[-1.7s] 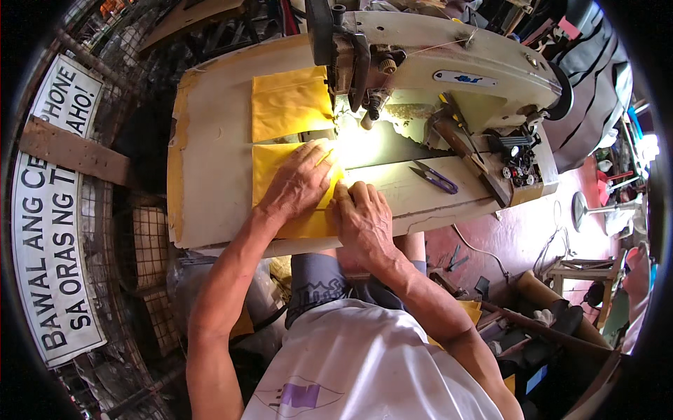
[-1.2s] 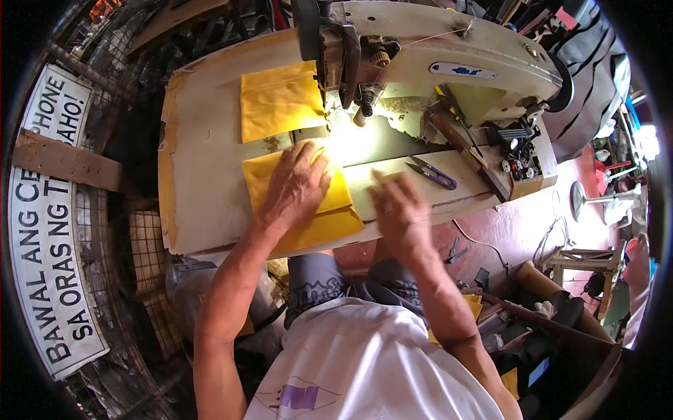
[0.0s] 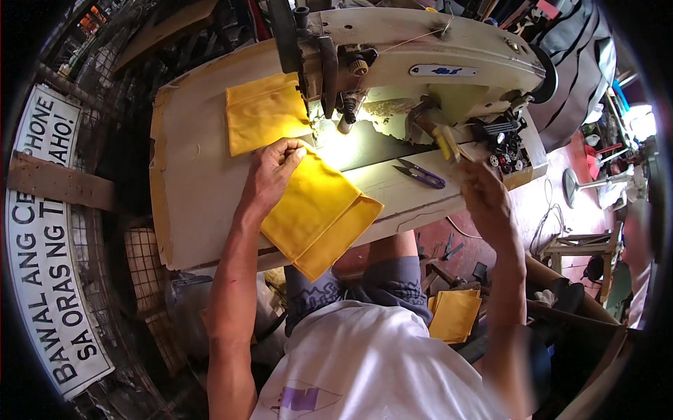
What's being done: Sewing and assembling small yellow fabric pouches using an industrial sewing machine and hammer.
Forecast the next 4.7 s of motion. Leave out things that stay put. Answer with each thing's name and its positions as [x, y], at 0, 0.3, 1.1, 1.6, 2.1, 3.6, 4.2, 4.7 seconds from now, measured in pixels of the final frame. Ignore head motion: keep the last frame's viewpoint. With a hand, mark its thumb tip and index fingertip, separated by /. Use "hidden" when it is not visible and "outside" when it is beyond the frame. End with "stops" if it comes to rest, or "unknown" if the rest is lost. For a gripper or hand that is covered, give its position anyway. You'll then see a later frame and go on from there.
yellow fabric pouch: [316, 213] [312, 212] [315, 208] [322, 215] [336, 221] [346, 224] [351, 224] [293, 220]
yellow-handled screwdriver: [449, 145] [412, 188] [372, 207] [374, 229] [383, 230] hidden hidden [483, 189]
left hand: [303, 150]/[305, 152] [302, 146]/[300, 151] [295, 137]/[295, 144] [304, 150]/[309, 154] [317, 160]/[321, 169] [318, 175]/[323, 183] [331, 179]/[328, 188] [304, 161]/[296, 159]
right hand: [466, 188]/[465, 168] [466, 188]/[442, 177] [383, 235]/[382, 205] [373, 239]/[367, 210] [374, 234]/[376, 208] [375, 238]/[374, 213] [380, 233]/[381, 209] [478, 208]/[481, 188]

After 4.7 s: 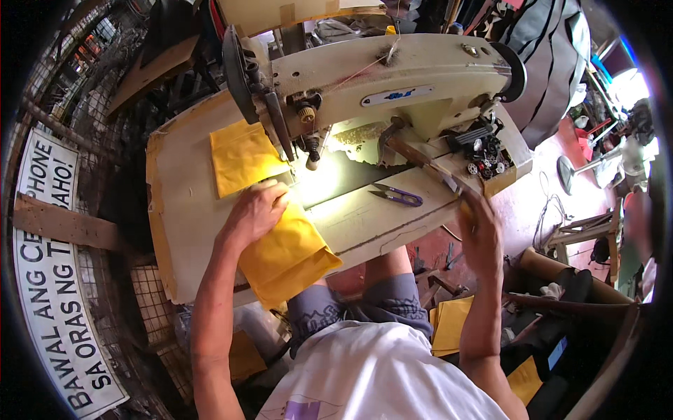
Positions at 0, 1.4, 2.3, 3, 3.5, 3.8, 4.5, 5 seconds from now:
yellow fabric pouch: [284, 250] [271, 227] [274, 220] [272, 220] [271, 219] [273, 222] [272, 213] [268, 207]
yellow-handled screwdriver: [461, 199] [437, 157] stops
left hand: [288, 194]/[282, 193] [293, 202]/[296, 183] [293, 190]/[294, 174] [294, 192]/[294, 176] [293, 193]/[294, 174] [296, 197]/[296, 180] [293, 188]/[294, 172] [288, 184]/[289, 167]
right hand: [460, 217]/[461, 198] [315, 213]/[306, 195] [311, 203]/[304, 185] [449, 149]/[470, 131] [454, 150]/[460, 140] [448, 150]/[458, 136] [316, 204]/[309, 190] [325, 211]/[327, 195]

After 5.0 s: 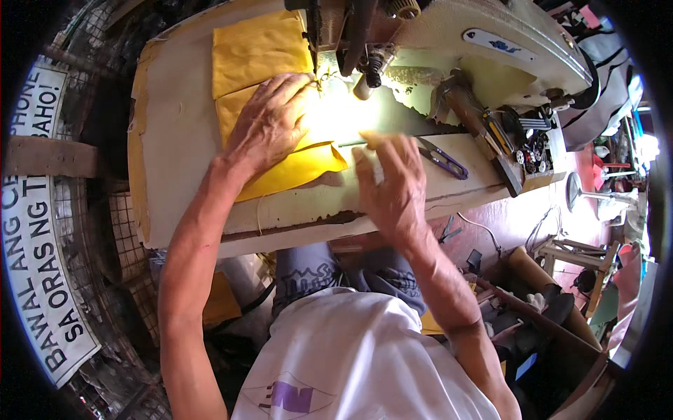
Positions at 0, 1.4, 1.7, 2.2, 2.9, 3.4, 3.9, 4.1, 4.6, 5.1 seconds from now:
yellow fabric pouch: [276, 140] [275, 127] [276, 127] [275, 128] [272, 135] [274, 132] [269, 114] [269, 105] [266, 96] [267, 90]
left hand: [308, 115]/[313, 93] [319, 162]/[333, 145] [320, 164]/[335, 151] [320, 162]/[336, 148] [314, 159]/[328, 138] [309, 151]/[329, 135] [298, 131]/[317, 118] [295, 121]/[313, 108] [289, 109]/[311, 97] [286, 96]/[312, 87]

